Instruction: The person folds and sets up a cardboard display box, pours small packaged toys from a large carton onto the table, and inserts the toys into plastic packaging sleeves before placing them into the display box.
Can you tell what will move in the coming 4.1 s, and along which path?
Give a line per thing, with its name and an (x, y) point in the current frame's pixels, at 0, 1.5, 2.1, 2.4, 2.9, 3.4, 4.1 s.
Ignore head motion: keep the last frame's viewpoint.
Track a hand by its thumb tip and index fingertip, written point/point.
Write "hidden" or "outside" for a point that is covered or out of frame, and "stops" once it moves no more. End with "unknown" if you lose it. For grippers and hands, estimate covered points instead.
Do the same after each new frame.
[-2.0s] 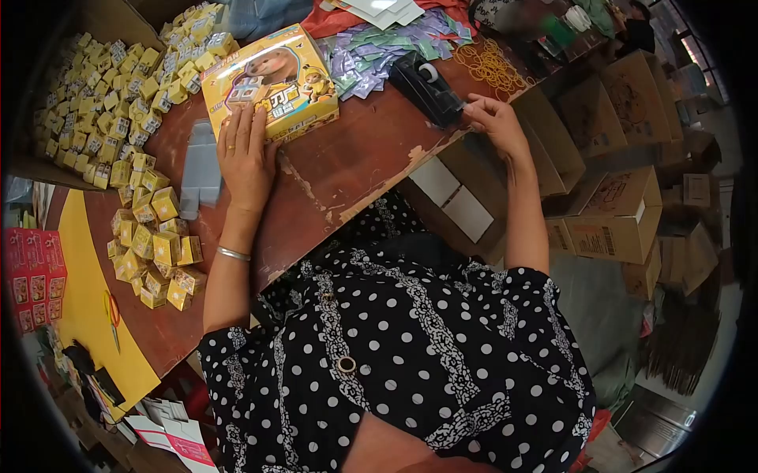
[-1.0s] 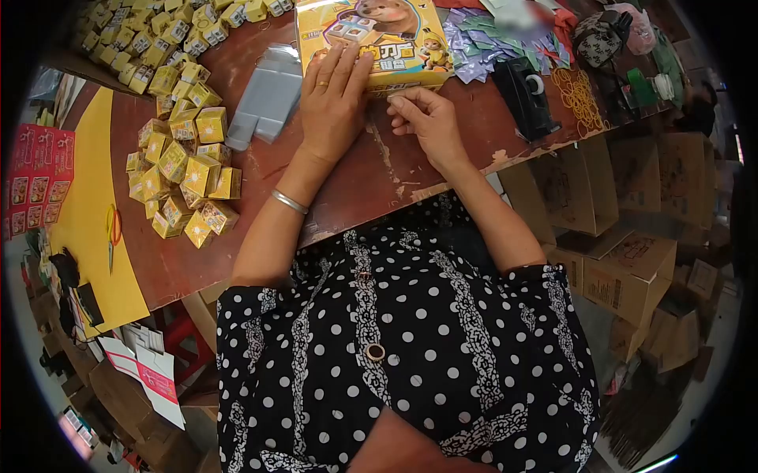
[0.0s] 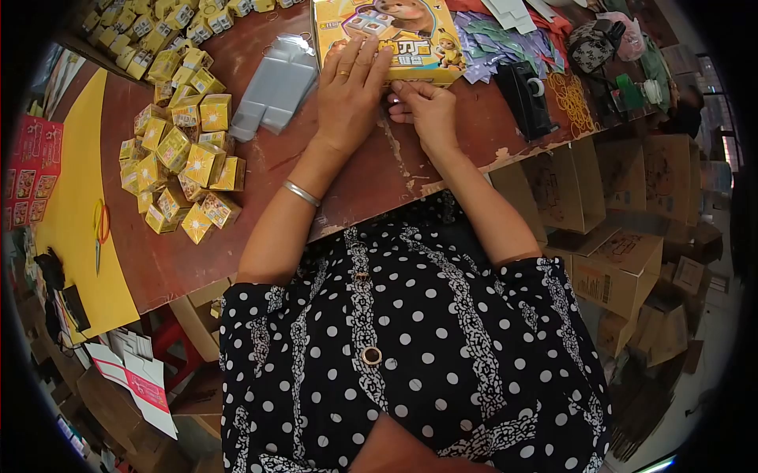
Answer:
filled yellow display box: (387, 35) (381, 35) (387, 36) (400, 58) (401, 18) (561, 165) (568, 233)
left hand: (378, 78)/(388, 51) (398, 83)/(397, 44) (403, 85)/(404, 31) (407, 118)/(413, 62) (382, 120)/(345, 65) (496, 152)/(497, 147) (585, 234)/(578, 162)
right hand: (396, 82)/(392, 87) (417, 11)/(428, 5) outside outside outside (638, 184)/(610, 132) (581, 281)/(585, 236)

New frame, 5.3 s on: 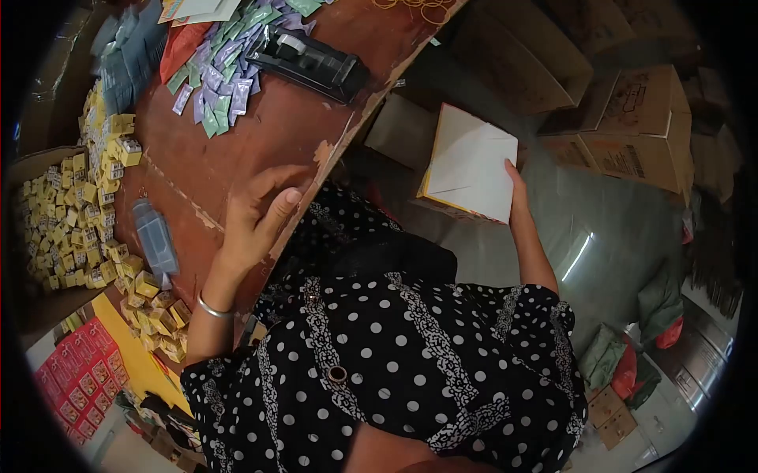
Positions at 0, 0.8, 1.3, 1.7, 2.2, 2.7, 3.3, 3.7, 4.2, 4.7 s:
filled yellow display box: (470, 166) (444, 130) (408, 128) (412, 132) (407, 138) stops
left hand: (302, 196)/(305, 172) (384, 176)/(378, 155) (383, 173)/(375, 161) (393, 195)/(396, 183) (234, 242)/(225, 230) (239, 249)/(223, 233) (231, 258)/(216, 244) unknown
right hand: (509, 159)/(492, 158) (479, 127)/(469, 133) (439, 124)/(443, 117) (424, 126)/(433, 129) outside (167, 30)/outside unknown

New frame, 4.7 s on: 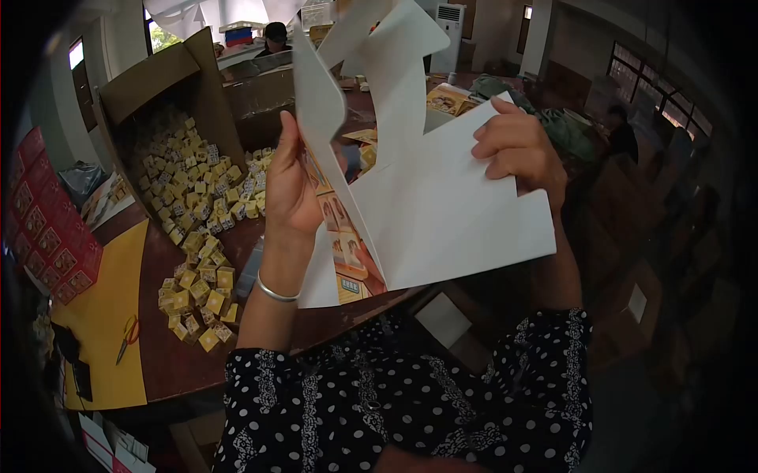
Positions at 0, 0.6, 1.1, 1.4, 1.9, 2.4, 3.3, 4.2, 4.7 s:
empty white and yellow folding display box: (397, 195) (320, 246) (303, 287) (299, 302) (315, 304) (316, 317) (327, 320) (324, 329) (327, 334)
left hand: (285, 118)/(296, 124) (223, 199)/(232, 203) (245, 263)/(251, 253) (248, 277)/(241, 269) (266, 284)/(260, 276) (278, 298)/(275, 293) (276, 306)/(268, 278) (282, 336)/(270, 330) (282, 340)/(272, 331)
right hand: (503, 180)/(492, 162) (379, 309)/(312, 235) (350, 343)/(288, 305) (350, 346)/(287, 311) (348, 217)/(351, 179) (341, 276)/(335, 233) (335, 290)/(329, 234) (322, 320)/(296, 272) (325, 327)/(308, 276)

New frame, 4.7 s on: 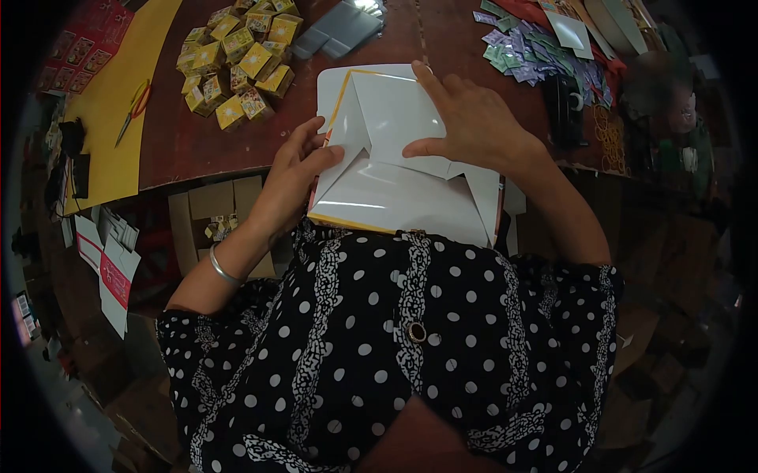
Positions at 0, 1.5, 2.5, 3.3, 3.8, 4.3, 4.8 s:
empty white and yellow folding display box: (405, 156) (452, 48) (442, 42) (447, 9) (454, 20) (464, 17) outside
small stack of flat clear plastic sleeves: (340, 28) (340, 28) (340, 28) (346, 33) (370, 84) (376, 86) (373, 95)
single clear plastic sleeve: hidden hidden hidden hidden hidden (376, 65) (366, 47)
left hand: (340, 150)/(327, 123) (407, 118)/(429, 99) (434, 97)/(437, 81) (367, 49)/(339, 4) (384, 89)/(362, 43) (368, 82)/(365, 51) (362, 59)/(367, 35)
right hand: (412, 152)/(423, 66) (459, 105)/(461, 86) (466, 98)/(461, 77) (482, 50)/(483, 48) (489, 60)/(490, 55) (494, 66)/(497, 61) (437, 40)/(430, 27)

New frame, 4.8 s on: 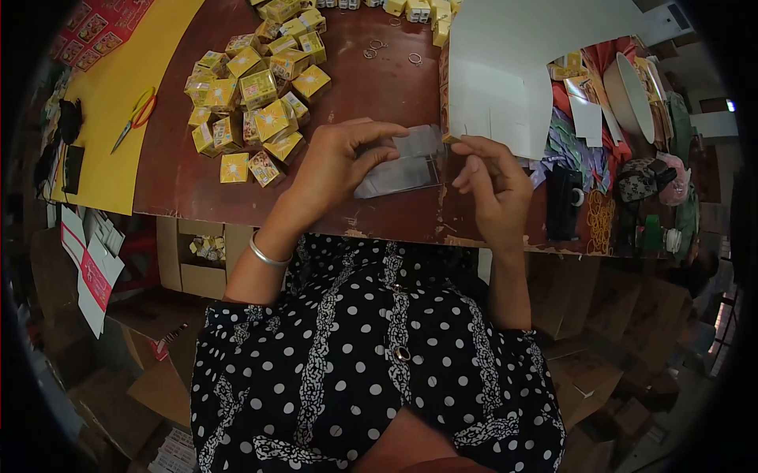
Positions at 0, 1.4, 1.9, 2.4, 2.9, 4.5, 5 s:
single clear plastic sleeve: (400, 144) (139, 184) (145, 188) (147, 189) (147, 183) (151, 187) (150, 190)
bunch of small yellow toys: hidden outside outside outside outside (410, 33) (417, 37)
left hand: (394, 157)/(404, 131) (112, 215)/(139, 149) (128, 198)/(152, 156) stops
right hand: (474, 158)/(470, 137) outside outside outside (411, 4)/(434, 23) outside outside/(455, 3)

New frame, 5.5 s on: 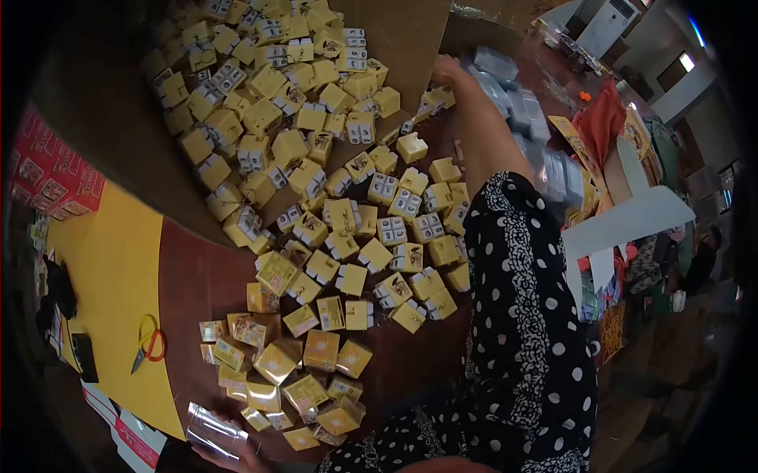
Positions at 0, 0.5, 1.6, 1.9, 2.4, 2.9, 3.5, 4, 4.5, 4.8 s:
single clear plastic sleeve: (217, 433) (218, 433) (223, 438) (220, 430) (217, 432) (213, 427) (223, 427) (225, 425) (233, 428) (222, 423)
bunch of small yellow toys: (405, 225) (412, 221) (402, 242) (402, 242) (402, 242) (402, 242) (413, 230) (403, 237) (391, 227) (382, 215)
left hand: (217, 445)/(197, 418) (198, 447)/(198, 414) (198, 446)/(203, 408) (204, 442)/(196, 402) (210, 440)/(197, 410) (204, 437)/(197, 410) (213, 440)/(201, 406) (213, 436)/(206, 406) (219, 430)/(209, 411) (207, 422)/(203, 403)
right hand: (415, 69)/(422, 62) (420, 102)/(436, 103) (400, 92)/(408, 95) (411, 91)/(416, 88) (393, 65)/(395, 48) (383, 83)/(378, 74) (425, 128)/(411, 127) (403, 119)/(401, 127) (388, 123)/(388, 126) (373, 126)/(376, 135)

